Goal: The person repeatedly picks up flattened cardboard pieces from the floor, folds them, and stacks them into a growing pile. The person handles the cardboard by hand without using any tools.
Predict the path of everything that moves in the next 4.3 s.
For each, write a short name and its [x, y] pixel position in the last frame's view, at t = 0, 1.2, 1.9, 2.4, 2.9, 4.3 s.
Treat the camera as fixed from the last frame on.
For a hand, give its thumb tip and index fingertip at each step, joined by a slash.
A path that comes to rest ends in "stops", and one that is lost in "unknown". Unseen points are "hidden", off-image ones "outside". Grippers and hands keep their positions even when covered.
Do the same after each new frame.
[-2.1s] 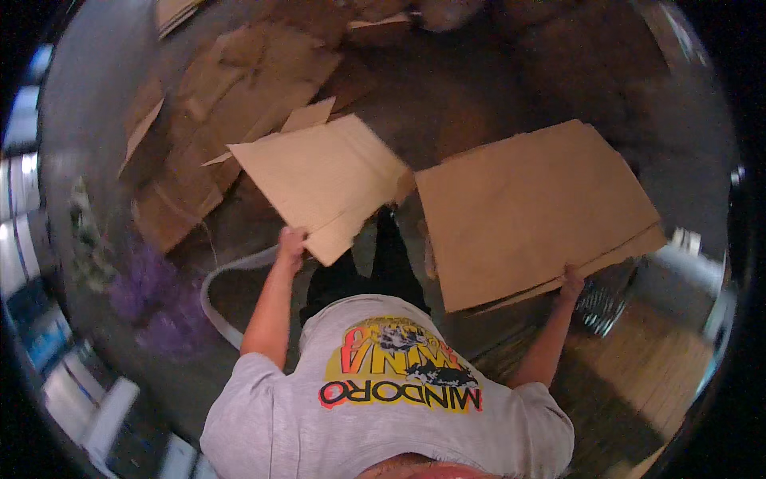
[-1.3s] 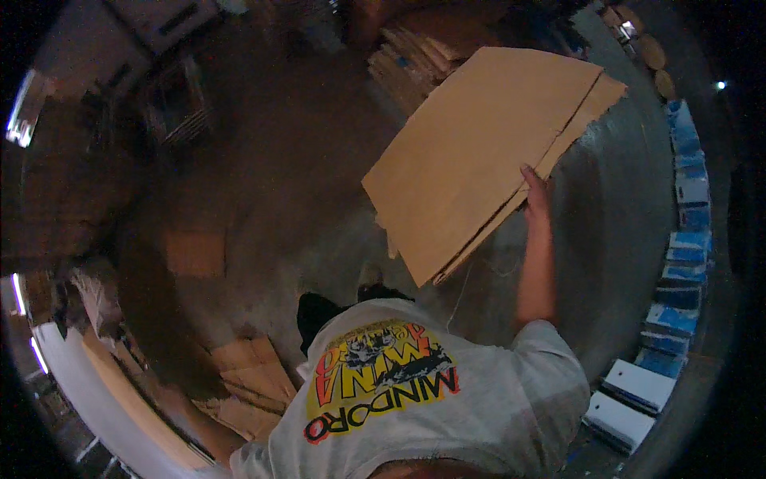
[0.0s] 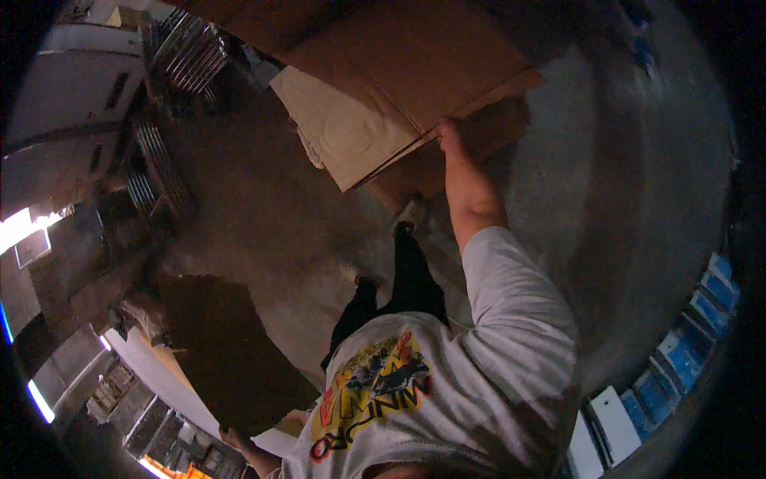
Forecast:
small cardboard sheet with printed characters: [227, 350] [422, 113] [353, 53] [348, 81] [347, 81] hidden
bunch of flat brown cardboard sheets: [401, 90] [489, 126] [374, 141] [374, 141] [374, 141] hidden
left hand: [230, 418]/[228, 418] [504, 245]/[517, 216] [426, 310]/[415, 309] [450, 309]/[445, 310] [443, 327]/[440, 328] [346, 388]/[351, 386]
right hand: [429, 113]/[429, 114] [518, 35]/[497, 18] [385, 92]/[379, 76] [416, 108]/[405, 81] [416, 130]/[412, 119] [221, 375]/[219, 372]

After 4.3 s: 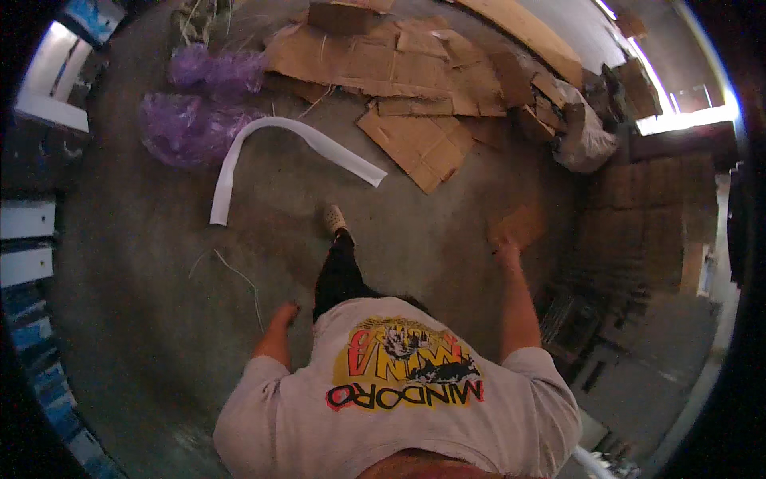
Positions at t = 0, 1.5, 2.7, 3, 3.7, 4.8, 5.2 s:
large creased cardboard sheet: [341, 60] [341, 60] [402, 63] [424, 11] [524, 5] [489, 446] outside
left hand: [299, 305]/[293, 299] [360, 73]/[358, 80] [334, 4]/[334, 1] outside outside [575, 360]/[589, 350] [527, 423]/[516, 423]
right hand: [497, 236]/[499, 231] [375, 76]/[380, 82] [444, 55]/[446, 54] [502, 16]/[502, 17] [582, 40]/[587, 42] outside outside

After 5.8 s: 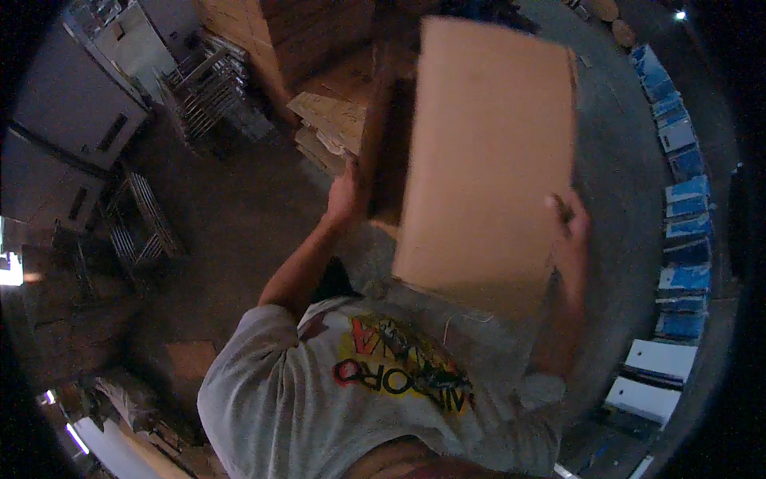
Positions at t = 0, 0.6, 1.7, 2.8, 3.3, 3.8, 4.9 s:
large creased cardboard sheet: [473, 168] [414, 45] [397, 63] [392, 75] [387, 70] [371, 90] [364, 77]
left hand: [365, 183]/[356, 167] [317, 90]/[311, 87] [401, 104]/[376, 104] [359, 110]/[356, 117] [323, 70]/[322, 72] [346, 115]/[329, 121] [518, 275]/[517, 283]
right hand: [553, 204]/[562, 191] [514, 21]/[522, 20] [423, 66]/[417, 63] [442, 45]/[441, 43] [473, 61]/[468, 63] [390, 91]/[391, 87] [414, 103]/[406, 95]

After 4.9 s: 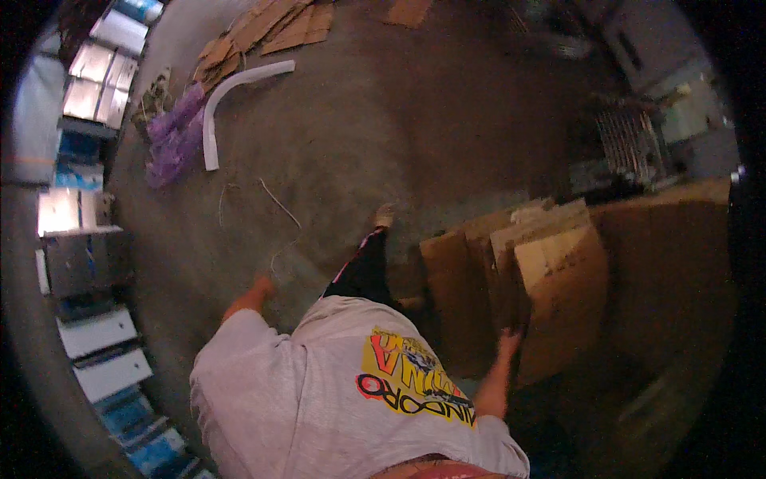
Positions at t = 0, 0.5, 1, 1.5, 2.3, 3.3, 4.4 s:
worn cardboard piece with torn edge: hidden hidden [272, 8] [272, 8] [272, 8] [267, 9] outside
left hand: [272, 294]/[267, 288] [277, 217]/[276, 216] [238, 165]/[238, 168] [242, 109]/[243, 114] [264, 8]/[263, 11] [259, 14]/[263, 14] [274, 35]/[272, 40]
right hand: [505, 328]/[518, 328] [441, 230]/[450, 226] [406, 159]/[403, 157] [313, 2]/[322, 4] outside outside outside

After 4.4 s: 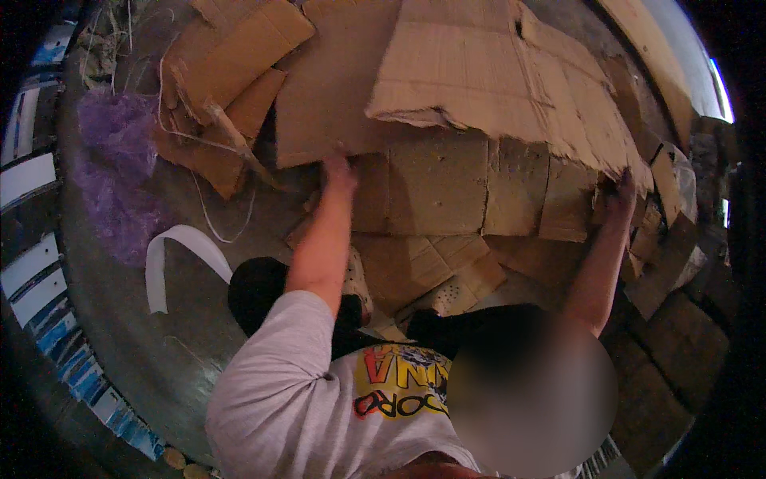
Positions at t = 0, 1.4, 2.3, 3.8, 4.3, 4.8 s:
worn cardboard piece with torn edge: [503, 84] [462, 96] [498, 79] [530, 89] [631, 121] [658, 72]
folded cardboard piece with loose tape: [227, 134] [233, 135] [249, 132] [443, 136] [562, 165] [564, 119]
left hand: [346, 144]/[336, 138] [265, 148]/[259, 134] [226, 212]/[219, 192] [362, 140]/[369, 109] [300, 337]/[294, 331] [178, 225]/[178, 214]
right hand: [622, 166]/[614, 158] [495, 173]/[486, 169] [559, 149]/[548, 145] [531, 160]/[514, 155] [646, 192]/[639, 190] [685, 198]/[675, 193]

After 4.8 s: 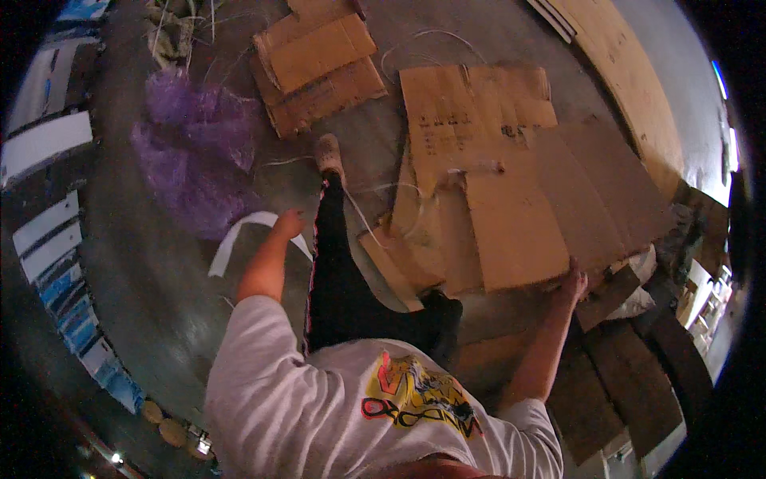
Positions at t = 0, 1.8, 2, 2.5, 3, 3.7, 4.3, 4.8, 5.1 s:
worn cardboard piece with torn edge: [592, 194] [541, 178] [542, 182] [540, 173] [531, 169] [527, 170] [525, 199] [386, 392] [286, 356]
folded cardboard piece with loose tape: [515, 225] [492, 211] [497, 216] [494, 207] [493, 206] [473, 201] [421, 208] [351, 299] [310, 277]
smooth tan cardboard rectangle: [320, 51] [336, 91] [312, 98] [359, 88] [362, 100] [352, 92] [272, 52] [479, 13] [560, 98]
ragged flattened box with flap: [323, 90] [323, 90] [323, 90] [323, 90] [319, 115] [314, 103] [230, 84] [395, 6] [486, 41]
left hand: [303, 221]/[298, 212] [303, 106]/[306, 109] [300, 111]/[301, 114] [338, 90]/[336, 96] [306, 127]/[277, 138] [294, 121]/[297, 127] [195, 126]/[206, 125] outside/[319, 10] outside
right hand: [572, 259]/[573, 255] [551, 221]/[551, 226] [554, 227]/[558, 229] [551, 215]/[551, 223] [546, 209]/[544, 218] [525, 214]/[527, 220] [485, 256]/[486, 256] [327, 368]/[327, 363] [254, 321]/[257, 318]

